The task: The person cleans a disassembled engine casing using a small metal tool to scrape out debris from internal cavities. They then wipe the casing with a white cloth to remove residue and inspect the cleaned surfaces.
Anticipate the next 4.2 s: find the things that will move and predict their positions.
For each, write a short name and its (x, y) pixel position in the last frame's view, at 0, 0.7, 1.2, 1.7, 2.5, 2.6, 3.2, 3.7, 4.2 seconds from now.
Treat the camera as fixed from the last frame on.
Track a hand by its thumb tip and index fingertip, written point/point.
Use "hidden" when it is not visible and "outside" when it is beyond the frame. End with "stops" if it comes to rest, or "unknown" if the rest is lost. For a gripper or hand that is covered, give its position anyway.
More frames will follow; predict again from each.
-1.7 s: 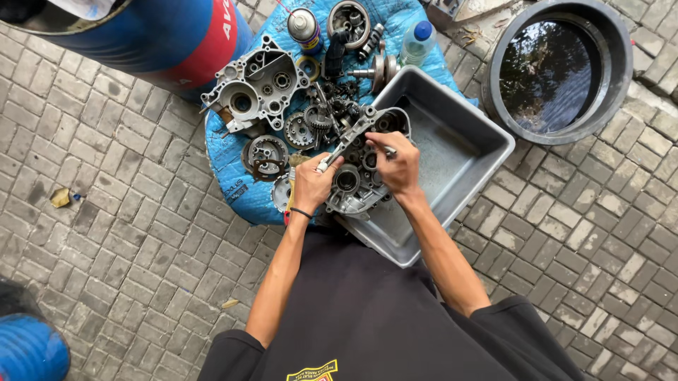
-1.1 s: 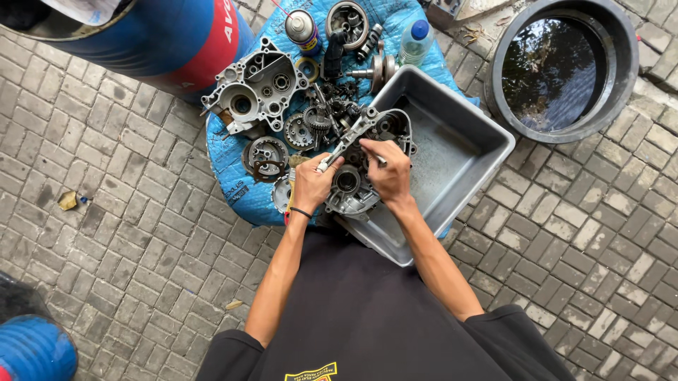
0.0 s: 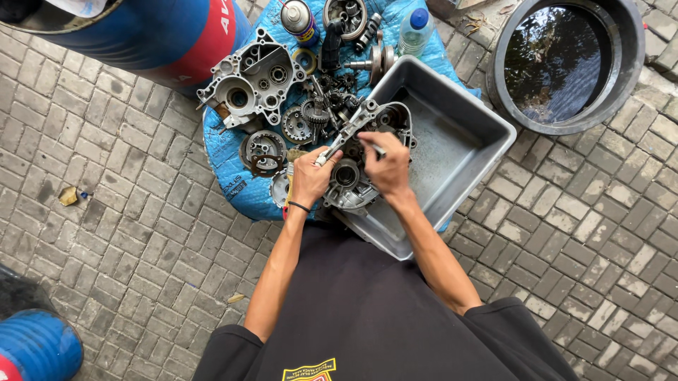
small thin metal-handled brush: (375, 147) (389, 141) (409, 146) (393, 145) (369, 150) (381, 144) (370, 151) (386, 138) (382, 137)
right hand: (362, 140)/(356, 140) (372, 138)/(367, 135) (404, 140)/(402, 142) (377, 140)/(376, 135) (354, 141)/(352, 144) (361, 140)/(356, 138) (358, 143)/(351, 143) (370, 134)/(364, 132) (366, 135)/(360, 134)

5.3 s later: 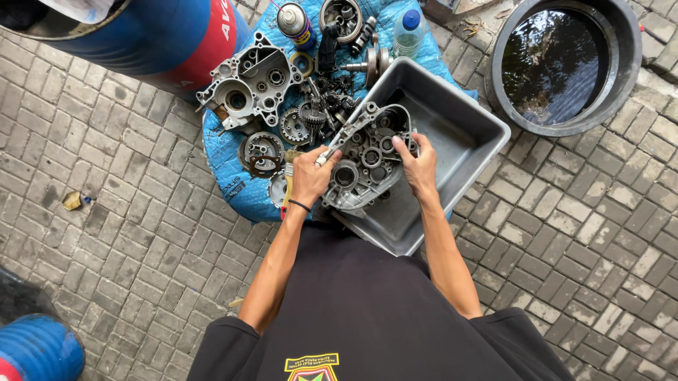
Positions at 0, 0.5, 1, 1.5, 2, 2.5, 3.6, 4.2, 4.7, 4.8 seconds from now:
silver engine casing half with oval rim: (363, 159) (386, 156) (395, 175) (405, 164) (364, 146) (345, 146) (352, 145) (368, 156) (342, 146) (343, 148)
left hand: (339, 153)/(335, 160) (381, 170)/(366, 151) (442, 159)/(440, 150) (463, 124)/(459, 125) (304, 110)/(337, 96) (284, 129)/(296, 128) (334, 138)/(330, 135) (355, 150)/(350, 147) (314, 140)/(311, 141) (315, 139)/(312, 141)
right hand: (395, 138)/(410, 134) (419, 144)/(415, 144) (380, 165)/(359, 165) (389, 168)/(353, 184) (396, 155)/(398, 150) (380, 148)/(391, 136) (437, 133)/(431, 123) (428, 132)/(427, 122) (422, 137)/(423, 127) (424, 136)/(424, 126)

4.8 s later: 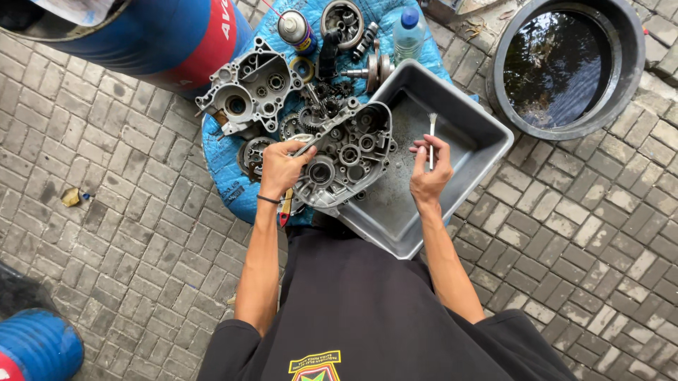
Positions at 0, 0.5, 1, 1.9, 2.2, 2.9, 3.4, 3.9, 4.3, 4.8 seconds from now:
silver engine casing half with oval rim: (343, 157) (353, 158) (357, 161) stops
small thin metal-handled brush: (431, 142) (442, 153) (380, 150) (370, 150) (372, 146) (380, 147) (368, 154) (366, 158) (381, 146) (379, 155)
left hand: (315, 148)/(313, 149) (329, 145)/(326, 148) (339, 148)/(336, 147) stops
right hand: (424, 147)/(425, 137) (439, 149)/(442, 143) (371, 145)/(369, 141) (358, 144)/(355, 146) (358, 142)/(356, 141) (367, 138)/(365, 139) (356, 147)/(356, 146) (355, 148)/(354, 148) (367, 142)/(365, 143) (367, 144)/(365, 145)

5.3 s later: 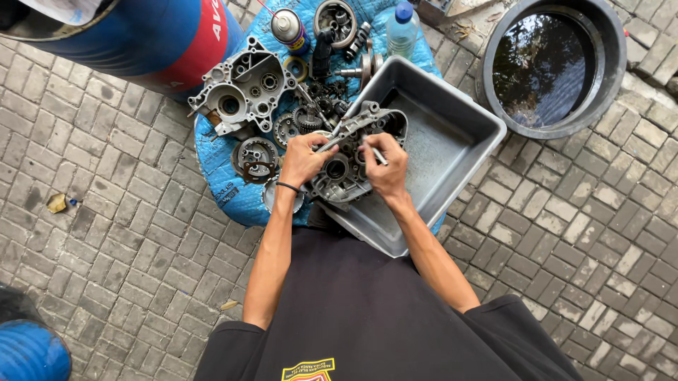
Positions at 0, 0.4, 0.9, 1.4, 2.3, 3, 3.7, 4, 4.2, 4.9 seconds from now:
silver engine casing half with oval rim: (353, 158) (353, 158) (360, 159) (364, 166) (378, 170) stops
small thin metal-handled brush: (376, 152) (370, 160) (388, 152) (401, 156) (424, 162) (382, 146) (383, 149) (384, 144) (383, 149) (391, 151)
left hand: (338, 147)/(333, 147) (339, 149)/(336, 149) (345, 148)/(341, 148) (355, 157)/(349, 157) (358, 163)/(345, 174) (350, 184)/(344, 179) (360, 168)/(361, 152) stops
right hand: (365, 142)/(363, 143) (357, 153)/(357, 152) (376, 145)/(375, 143) (392, 151)/(392, 150) (415, 158)/(413, 155) (369, 149)/(370, 148) (370, 154)/(373, 153) (371, 145)/(375, 144) (369, 152)/(370, 153) (378, 157)/(378, 157)

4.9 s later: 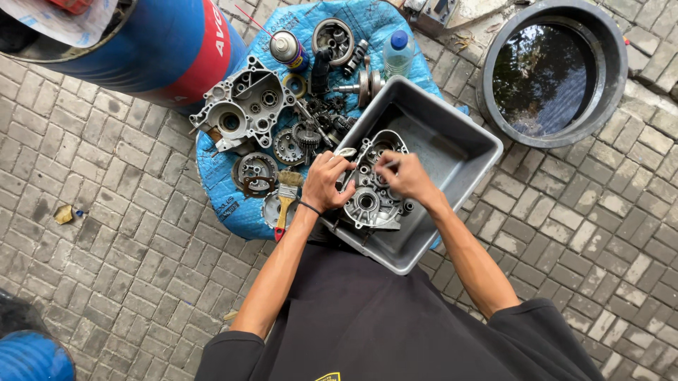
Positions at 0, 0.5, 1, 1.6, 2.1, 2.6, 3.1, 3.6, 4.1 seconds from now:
small thin metal-handled brush: (388, 165) (381, 163) (342, 173) (340, 180) (333, 174) (333, 175) (333, 174) (330, 174) (326, 172)
clear plastic bottle with blue cap: (397, 53) (397, 53) (397, 53) (391, 52) (433, 105) (416, 143) (422, 140) (435, 85) (404, 41)
left hand: (355, 180)/(353, 169) (355, 180)/(354, 166) (357, 173)/(363, 170) (351, 176)/(358, 171) (345, 170)/(356, 168) stops
right hand: (375, 172)/(375, 172) (371, 170)/(371, 170) (409, 103)/(395, 100) (400, 36)/(386, 54) (424, 114)/(414, 110) (385, 161)/(411, 138) (388, 159)/(412, 138) (453, 63)/(412, 80) (423, 15)/(384, 54)

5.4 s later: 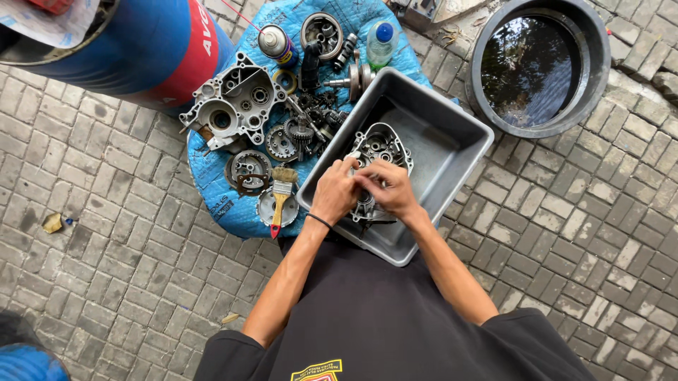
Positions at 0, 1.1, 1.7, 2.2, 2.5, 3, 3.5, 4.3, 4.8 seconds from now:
left hand: (363, 178)/(359, 179) (347, 179)/(334, 182) stops
right hand: (353, 177)/(354, 176) (367, 148)/(364, 152) (358, 157)/(357, 157) (359, 155)/(359, 159) (361, 147)/(362, 153) (359, 150)/(358, 153) (360, 149)/(359, 155) (372, 148)/(374, 152) (358, 150)/(359, 154)

